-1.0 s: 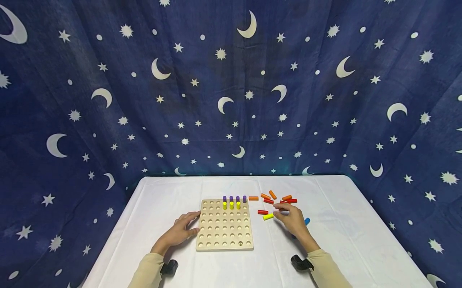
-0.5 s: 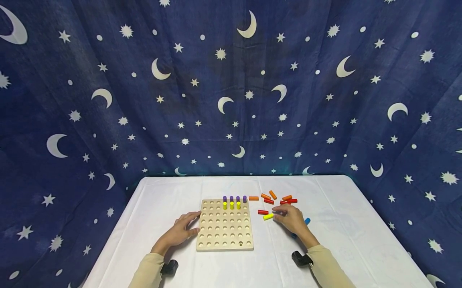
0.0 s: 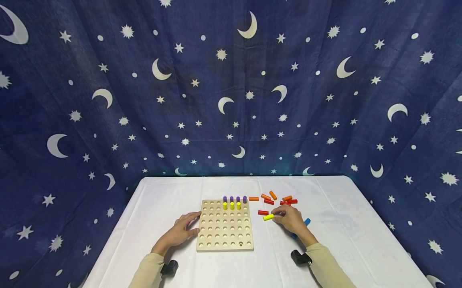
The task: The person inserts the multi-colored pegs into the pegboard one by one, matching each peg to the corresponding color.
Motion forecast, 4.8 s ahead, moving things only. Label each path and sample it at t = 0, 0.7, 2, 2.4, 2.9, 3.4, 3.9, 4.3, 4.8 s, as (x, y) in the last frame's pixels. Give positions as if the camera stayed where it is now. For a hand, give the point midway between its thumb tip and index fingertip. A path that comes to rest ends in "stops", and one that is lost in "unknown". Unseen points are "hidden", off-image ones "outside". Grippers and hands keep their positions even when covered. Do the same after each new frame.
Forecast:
yellow peg: (269, 217) (273, 216) (266, 202) (260, 202) (251, 204) (246, 205) stops
right hand: (274, 218) (277, 215) (268, 202) (262, 201) (253, 204) (248, 204) (246, 205) (251, 202) (263, 196)

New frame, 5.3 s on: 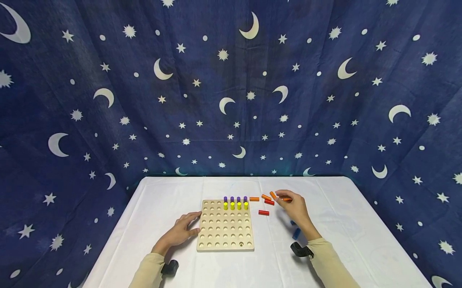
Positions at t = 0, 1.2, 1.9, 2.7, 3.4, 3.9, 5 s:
red peg: (294, 202) (294, 202) (292, 202) (294, 202) (288, 196) (278, 198) (246, 204)
right hand: (278, 196) (300, 199) (299, 203) (300, 201) (290, 195) (279, 199) (247, 205)

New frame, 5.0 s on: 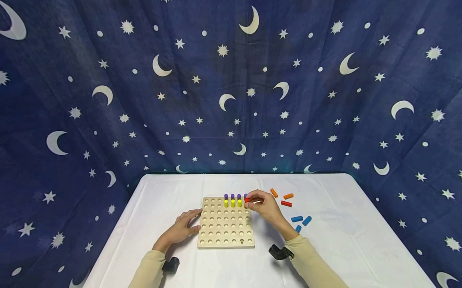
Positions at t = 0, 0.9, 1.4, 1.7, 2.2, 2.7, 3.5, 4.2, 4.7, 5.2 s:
red peg: (247, 202) (232, 206) (227, 207) stops
right hand: (248, 203) (233, 205) (227, 209) (226, 209) (226, 210) (229, 203) (253, 198) (272, 204) (285, 203) (291, 204)

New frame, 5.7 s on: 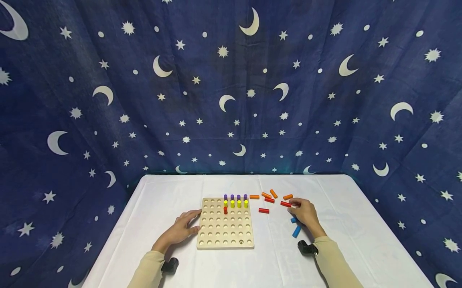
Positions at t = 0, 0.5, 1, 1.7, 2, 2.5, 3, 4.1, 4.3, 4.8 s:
red peg: (286, 204) (287, 204) (289, 203) (286, 200) (283, 200) (277, 199) (267, 202) (242, 206) (239, 207) (234, 208)
right hand: (291, 207) (293, 207) (295, 204) (291, 199) (287, 198) (280, 198) (269, 200) (243, 206) (240, 207) (235, 209)

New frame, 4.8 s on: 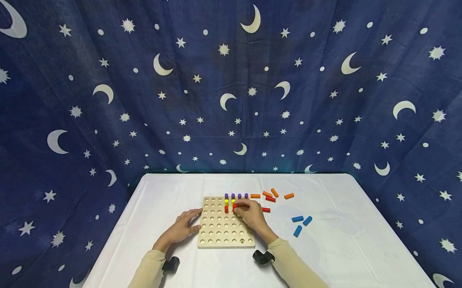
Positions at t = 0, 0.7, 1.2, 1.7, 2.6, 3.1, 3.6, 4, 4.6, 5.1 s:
right hand: (236, 208) (234, 208) (235, 209) (241, 206) (263, 203) (269, 206) (271, 210) (271, 211) (271, 209) (270, 204)

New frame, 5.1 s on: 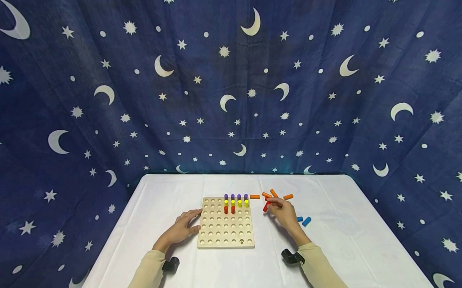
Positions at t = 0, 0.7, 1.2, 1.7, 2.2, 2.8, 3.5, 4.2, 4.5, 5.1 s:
red peg: (266, 206) (260, 206) (251, 207) (244, 207) (241, 208) stops
right hand: (269, 205) (261, 205) (251, 207) (245, 207) (242, 209) (241, 209) (243, 208) (253, 199) (263, 195) (275, 194)

